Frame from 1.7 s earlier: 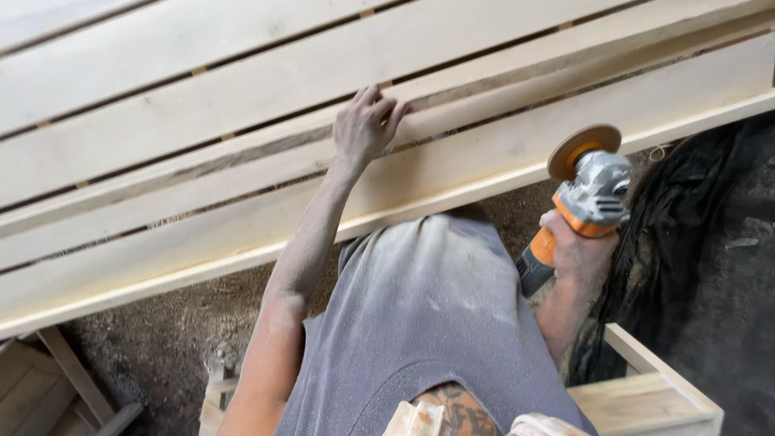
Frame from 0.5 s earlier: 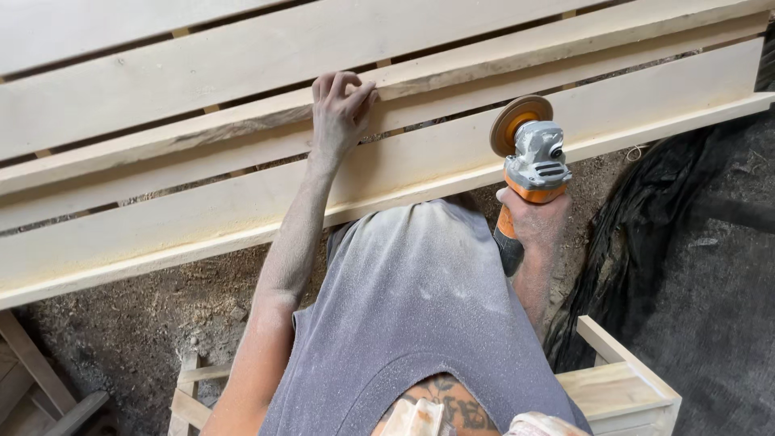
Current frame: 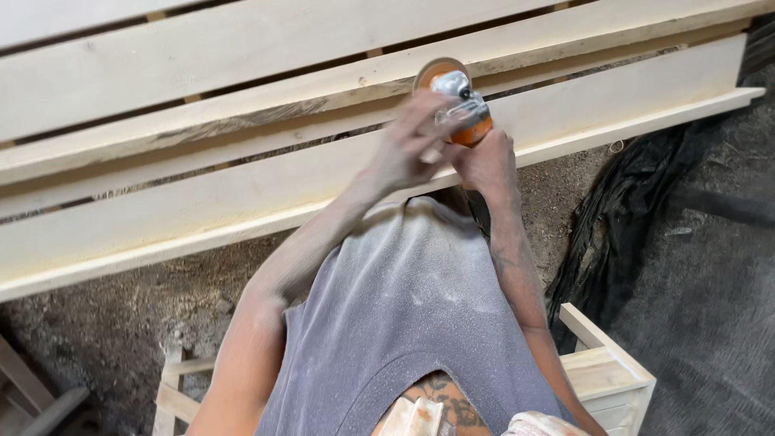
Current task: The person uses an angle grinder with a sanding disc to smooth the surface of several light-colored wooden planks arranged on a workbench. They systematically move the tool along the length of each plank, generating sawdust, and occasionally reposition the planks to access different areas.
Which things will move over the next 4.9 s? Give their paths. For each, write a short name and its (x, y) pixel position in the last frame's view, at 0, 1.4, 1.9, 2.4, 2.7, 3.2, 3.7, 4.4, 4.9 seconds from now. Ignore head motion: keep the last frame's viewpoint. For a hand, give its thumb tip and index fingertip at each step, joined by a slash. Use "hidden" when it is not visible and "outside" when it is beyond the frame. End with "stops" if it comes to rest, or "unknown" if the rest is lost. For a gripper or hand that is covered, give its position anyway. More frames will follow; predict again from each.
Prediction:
orange angle grinder: (461, 114) (461, 104) (456, 111) (599, 96) (659, 91) (586, 95) (442, 101) (447, 113) (590, 106)
left hand: (455, 151)/(463, 120) (520, 147)/(503, 151) (519, 144)/(509, 142) (674, 132)/(656, 127) (734, 138)/(716, 130) (643, 140)/(633, 132) (505, 132)/(489, 133) (514, 138)/(499, 142) (670, 146)/(655, 140)
right hand: (454, 151)/(472, 136) (456, 149)/(472, 125) (463, 163)/(477, 141) (583, 144)/(614, 112) (636, 133)/(674, 103) (571, 141)/(607, 107) (443, 157)/(465, 122) (457, 159)/(471, 133) (575, 148)/(602, 118)

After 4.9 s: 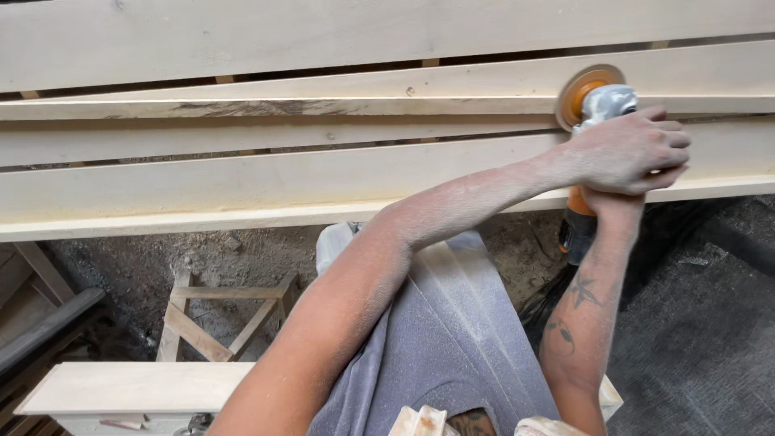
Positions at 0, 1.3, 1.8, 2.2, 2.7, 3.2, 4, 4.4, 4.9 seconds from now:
orange angle grinder: (605, 111) (399, 76) (536, 108) (627, 117) (490, 94) (373, 86) (544, 132) (623, 143) (470, 108)
left hand: (681, 177)/(667, 167) (473, 115)/(459, 118) (611, 160)/(604, 148) (707, 183)/(693, 173) (560, 153)/(550, 142) (439, 125)/(428, 124) (608, 191)/(601, 178) (695, 209)/(682, 195) (543, 154)/(531, 145)
right hand: (576, 157)/(615, 128) (417, 143)/(439, 108) (529, 160)/(559, 131) (598, 158)/(638, 133) (481, 149)/(513, 117) (394, 145)/(411, 106) (527, 176)/(561, 149) (595, 175)/(638, 151) (467, 162)/(498, 123)

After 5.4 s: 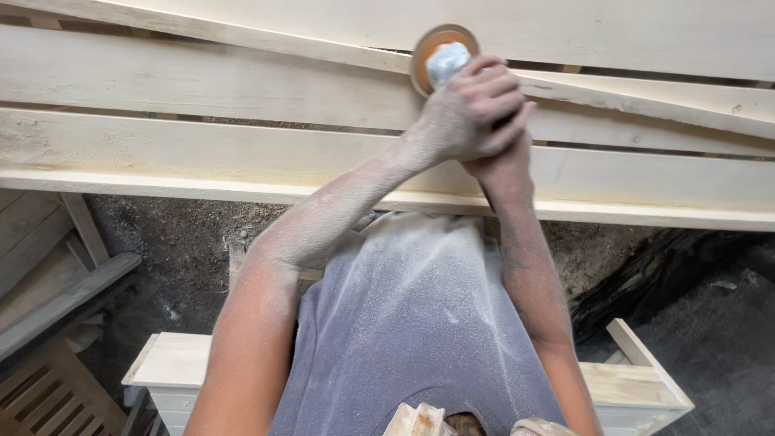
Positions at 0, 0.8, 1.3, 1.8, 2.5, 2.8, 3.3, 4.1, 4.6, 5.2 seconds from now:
orange angle grinder: (451, 68) (609, 125) (661, 151) (494, 92) (418, 67) (540, 88) (631, 131) (668, 163) (533, 120) (653, 182)
long thin wooden strip: (406, 64) (406, 64) (406, 64) (406, 64) (406, 64) (406, 64) (406, 64) (475, 63) (451, 75) (419, 80)
left hand: (526, 110)/(513, 107) (681, 192)/(672, 178) (733, 219)/(723, 208) (563, 150)/(550, 145) (494, 101)/(478, 107) (615, 141)/(599, 136) (699, 193)/(692, 179) (332, 41)/(319, 9) (357, 76)/(344, 49) (390, 97)/(378, 71)
right hand: (453, 130)/(481, 89) (582, 173)/(627, 145) (627, 185)/(682, 165) (479, 159)/(520, 120) (431, 132)/(459, 100) (524, 148)/(563, 114) (605, 176)/(632, 158) (631, 177)/(652, 166) (508, 151)/(532, 145) (615, 192)/(644, 180)

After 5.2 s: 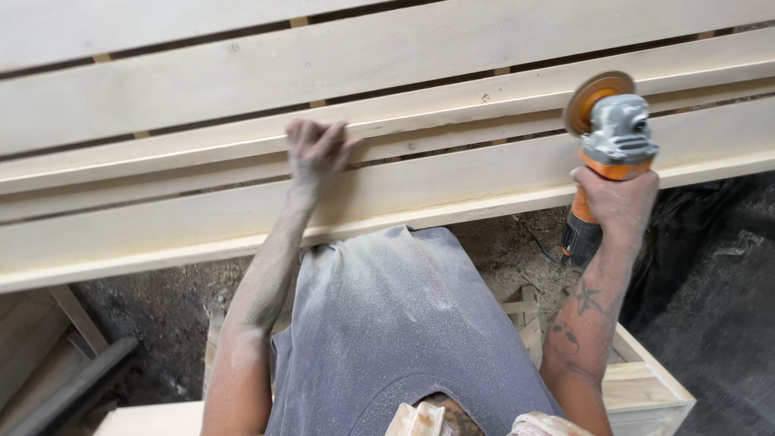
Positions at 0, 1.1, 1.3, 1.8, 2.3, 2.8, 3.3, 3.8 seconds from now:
orange angle grinder: (613, 155) (342, 133) (362, 116) (424, 90) (473, 95) (451, 119) (464, 133) (465, 138)
left hand: (358, 145)/(341, 127) (408, 164)/(409, 158) (431, 151)/(426, 150) (490, 129)/(480, 128) (535, 143)/(532, 140) (514, 164)/(505, 161) (528, 184)/(526, 173) (528, 194)/(521, 183)
right hand: (581, 173)/(606, 155) (361, 177)/(372, 158) (364, 156)/(378, 143) (401, 123)/(405, 113) (437, 134)/(446, 123) (437, 157)/(451, 149) (460, 173)/(484, 147) (453, 183)/(482, 152)

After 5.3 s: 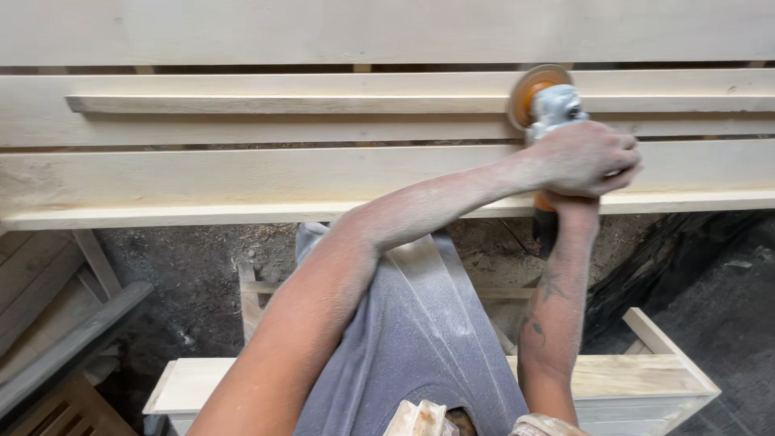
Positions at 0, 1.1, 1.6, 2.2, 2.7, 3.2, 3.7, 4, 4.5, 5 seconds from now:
orange angle grinder: (556, 115) (447, 113) (356, 117) (288, 90) (282, 77) (273, 97) (385, 108) (466, 100) (591, 97) (545, 101)
left hand: (633, 177)/(616, 168) (525, 151)/(511, 150) (425, 145)/(416, 145) (346, 94)/(340, 102) (345, 67)/(342, 78) (336, 99)/(334, 102) (457, 130)/(446, 132) (545, 131)/(532, 126) (679, 140)/(659, 136) (628, 146)/(611, 142)
right hand: (530, 170)/(566, 135) (450, 165)/(468, 121) (387, 174)/(394, 129) (336, 148)/(340, 100) (327, 125)/(333, 82) (318, 154)/(322, 105) (401, 158)/(415, 122) (469, 154)/(492, 121) (576, 134)/(614, 100) (532, 145)/(567, 107)

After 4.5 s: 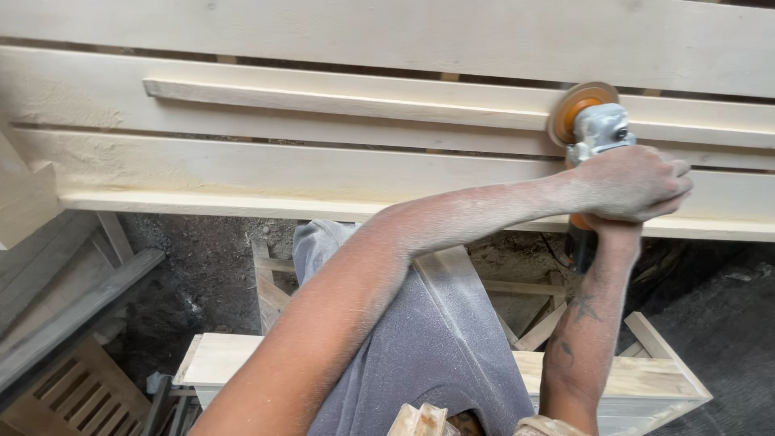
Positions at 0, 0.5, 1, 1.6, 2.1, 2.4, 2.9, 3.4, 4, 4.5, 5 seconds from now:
orange angle grinder: (601, 137) (553, 134) (373, 95) (245, 82) (390, 106) (457, 85) (624, 90) (668, 87) (705, 55) outside (739, 191)
long thin wooden strip: (509, 117) (509, 117) (509, 117) (509, 117) (509, 117) (509, 117) (509, 117) (509, 117) (509, 117) (593, 14) (487, 15)
left hand: (682, 203)/(661, 192) (631, 200)/(612, 191) (452, 148)/(442, 141) (313, 126)/(305, 131) (459, 171)/(441, 164) (539, 147)/(517, 144) (707, 163)/(680, 155) (762, 154)/(728, 148) outside (542, 35)/(557, 5) (413, 22)/(415, 6)
right hand: (577, 173)/(624, 145) (530, 176)/(574, 144) (380, 160)/(403, 115) (283, 150)/(309, 111) (388, 160)/(424, 133) (446, 150)/(498, 109) (584, 160)/(641, 127) (619, 158)/(663, 133) (671, 117)/(707, 88) (763, 178)/outside (696, 178)/(731, 167)

